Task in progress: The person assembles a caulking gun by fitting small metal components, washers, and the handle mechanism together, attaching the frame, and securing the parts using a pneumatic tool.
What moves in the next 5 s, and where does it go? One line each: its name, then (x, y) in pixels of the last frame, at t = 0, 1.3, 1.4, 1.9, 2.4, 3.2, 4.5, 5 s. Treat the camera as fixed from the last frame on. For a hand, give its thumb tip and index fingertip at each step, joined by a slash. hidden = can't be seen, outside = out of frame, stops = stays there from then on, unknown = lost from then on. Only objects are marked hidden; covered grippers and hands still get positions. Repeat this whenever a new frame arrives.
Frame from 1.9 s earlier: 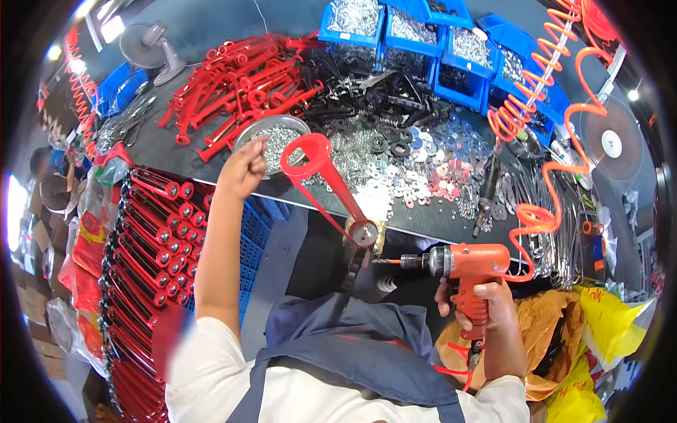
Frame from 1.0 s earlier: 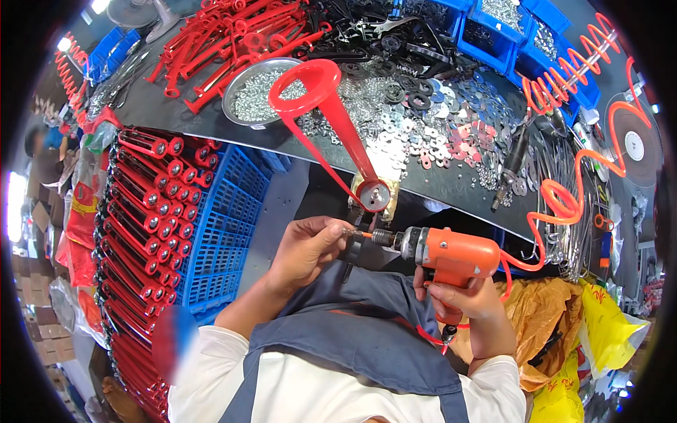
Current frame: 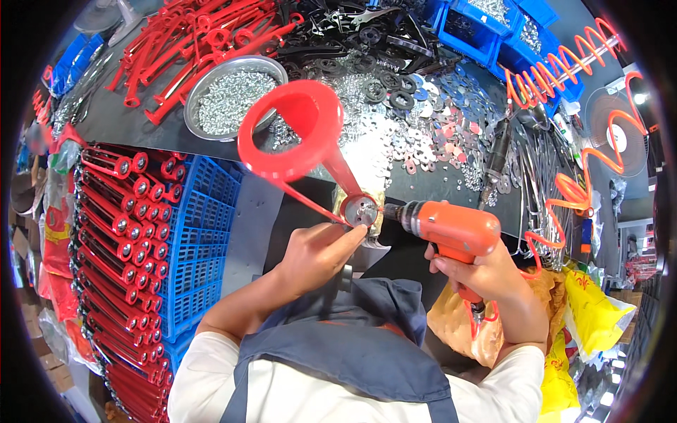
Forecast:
red caulking gun frame: (317, 169) (368, 184) (373, 168) (367, 147) (345, 168) (385, 156) (408, 167) (389, 157)
orange pistol-grip pneumatic driver: (453, 233) (388, 193) (396, 181) (483, 221) (468, 273) (445, 283) (434, 235) (538, 225)
left hand: (354, 242)/(365, 227) (348, 243)/(349, 232) (353, 236)/(358, 227) (348, 238)/(355, 228) (290, 240)/(304, 241) (322, 256)/(337, 257) (371, 238)/(354, 194) (351, 223)/(330, 176)
right hand: (441, 262)/(434, 226) (424, 224)/(415, 216) (427, 224)/(420, 216) (468, 255)/(463, 222) (447, 305)/(443, 280) (420, 315)/(414, 284) (433, 265)/(421, 231) (512, 247)/(506, 211)

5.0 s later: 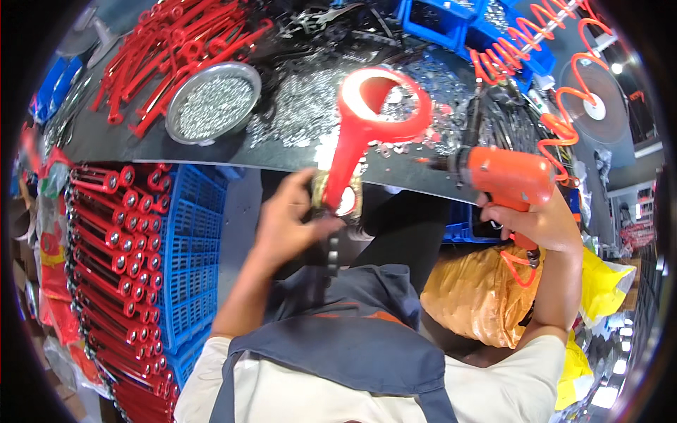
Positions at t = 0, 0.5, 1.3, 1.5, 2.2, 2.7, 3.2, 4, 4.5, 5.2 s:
red caulking gun frame: (354, 143) (332, 152) (156, 181) (306, 166) (334, 153) (287, 217) hidden hidden hidden (262, 177)
orange pistol-grip pneumatic driver: (506, 182) (486, 177) (494, 186) stops
left hand: (327, 211)/(301, 170) (328, 187)/(335, 155) (134, 231)/(224, 155) (296, 204)/(331, 176) (305, 183)/(334, 180) (302, 204)/(314, 215) (313, 167)/(321, 178) (310, 149)/(315, 159) (304, 149)/(309, 157) (297, 163)/(304, 167)
right hand: (487, 211)/(475, 177) (487, 182)/(490, 168) (368, 206)/(360, 207) (370, 179)/(372, 171) (401, 92)/(401, 86) (410, 30)/(407, 32) (497, 29)/(496, 30) (472, 25)/(479, 24) (477, 23)/(479, 24) (504, 16)/(503, 20)

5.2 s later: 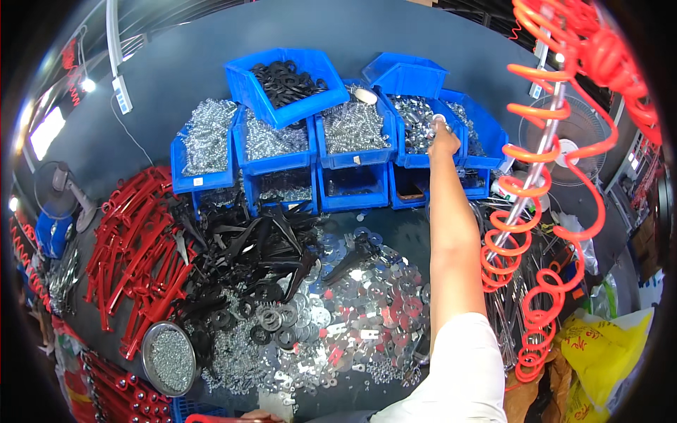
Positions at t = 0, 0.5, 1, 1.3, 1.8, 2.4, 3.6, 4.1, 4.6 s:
red caulking gun frame: (222, 419) outside stops
handful of shiny metal discs: (438, 124) (311, 308) (267, 343) (268, 344) (273, 347) (268, 361) stops
left hand: (256, 385)/(268, 377) (215, 372)/(222, 364) (255, 329)/(268, 318) (253, 328)/(264, 323) (255, 331)/(266, 326) (252, 345)/(275, 340) (255, 340)/(278, 339) (262, 338)/(277, 339) (258, 337)/(274, 333)
right hand: (429, 118)/(430, 123) (304, 283)/(300, 287) (258, 355)/(269, 333) (267, 347)/(271, 329) (295, 341)/(292, 336) (290, 361)/(286, 341) (294, 349)/(296, 342) (291, 354)/(294, 347) (278, 388)/(273, 370)

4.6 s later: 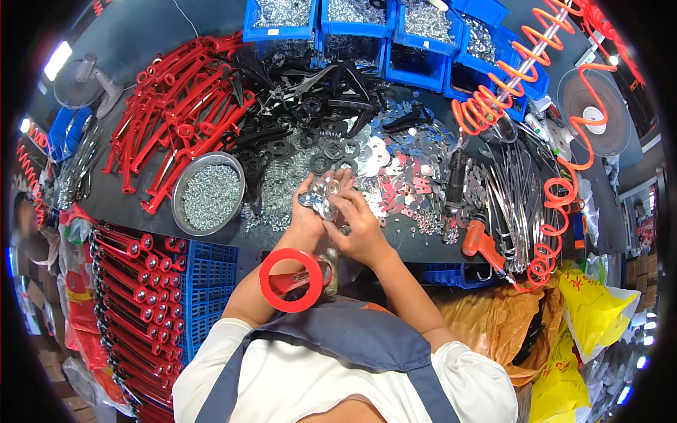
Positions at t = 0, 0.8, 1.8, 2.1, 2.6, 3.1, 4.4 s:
handful of shiny metal discs: (319, 199) (319, 198) (326, 207) (323, 207) (332, 210) (322, 211) (308, 208)
left hand: (310, 175)/(329, 172) (315, 177)/(333, 175) (328, 182)/(345, 191) (326, 182)/(341, 188) (334, 188)/(355, 194) (328, 185)/(347, 182) (304, 186)/(315, 183)
right hand: (329, 223)/(332, 198) (388, 224)/(389, 213) (349, 206)/(348, 193) (346, 212)/(347, 204) (359, 201)/(360, 192) (352, 206)/(351, 191) (414, 230)/(417, 218)

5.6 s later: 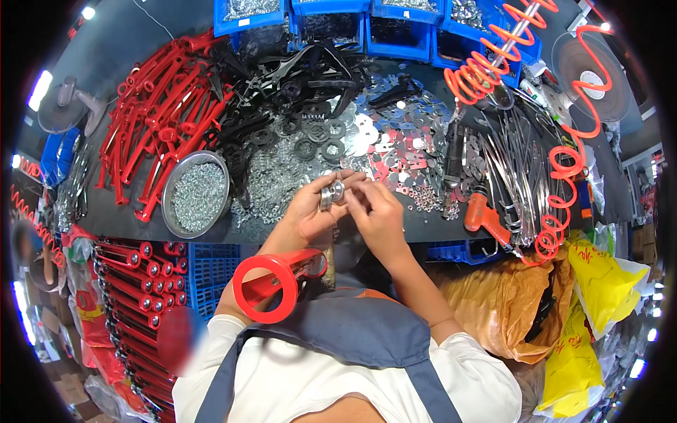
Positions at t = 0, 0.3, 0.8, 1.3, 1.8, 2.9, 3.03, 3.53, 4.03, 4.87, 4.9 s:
handful of shiny metal discs: (332, 194) (330, 192) (334, 193) (338, 198) (338, 201) (325, 209) (315, 216) (314, 230) (316, 231) hidden hidden
shiny round metal disc: (387, 208) (387, 208) (387, 208) (387, 208) (387, 208) (387, 208) (387, 208) (387, 208) (388, 209) (284, 229) (283, 230)
left hand: (332, 174)/(351, 174) (322, 168)/(343, 175) (326, 176)/(347, 173) (333, 185)/(350, 179) (338, 192)/(350, 185) (312, 176)/(336, 180) (306, 185)/(325, 183) (302, 228)/(307, 219) (302, 231)/(304, 221) (272, 236)/(270, 223) (274, 238)/(272, 223)
right hand: (353, 195)/(356, 188) (344, 188)/(346, 179) (339, 209)/(338, 200) (352, 202)/(355, 196) (351, 205)/(351, 194) (321, 223)/(323, 197) (316, 225)/(316, 203) (329, 235)/(321, 214) (382, 218)/(393, 204) (300, 237)/(286, 221) (300, 237)/(285, 220)

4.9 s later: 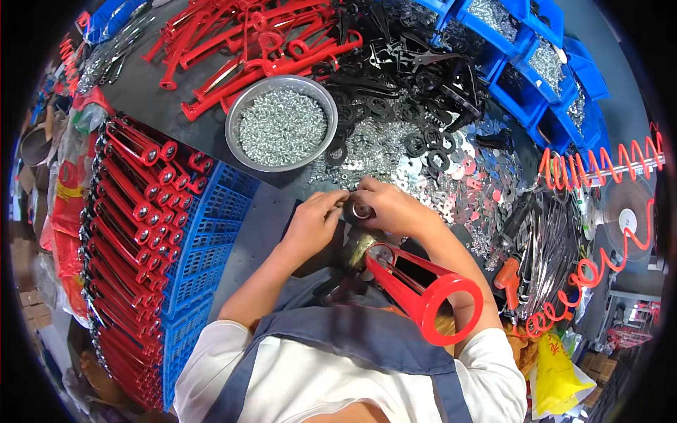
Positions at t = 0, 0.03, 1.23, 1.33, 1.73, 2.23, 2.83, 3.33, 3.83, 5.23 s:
red caulking gun frame: (416, 288) (416, 288) (416, 288) (416, 288) (416, 288) (441, 218) (443, 261) (447, 227) (435, 249) (442, 228)
black inline pneumatic screwdriver: (515, 220) (515, 220) (515, 220) (515, 220) (515, 220) (515, 220) (515, 220) (515, 220) (527, 217) (632, 201)
shiny round metal disc: (362, 209) (362, 210) (392, 227) (394, 224) (394, 224) (394, 224) (396, 223) (459, 210) (384, 200) (427, 186)
left hand: (337, 207)/(343, 193) (339, 210)/(346, 195) (348, 213)/(357, 196) (348, 213)/(357, 195) (351, 261)/(366, 216) (393, 219)/(398, 213) (385, 234)/(392, 214) (402, 222)/(409, 208) (389, 229)/(398, 218) (403, 221)/(407, 209)
right hand: (363, 222)/(357, 199) (364, 222)/(358, 198) (397, 241)/(405, 213) (405, 239)/(417, 213) (419, 250)/(421, 242) (427, 263)/(428, 256) (381, 228)/(391, 212) (448, 211)/(460, 202) (515, 217)/(534, 220) (621, 182)/(624, 163)

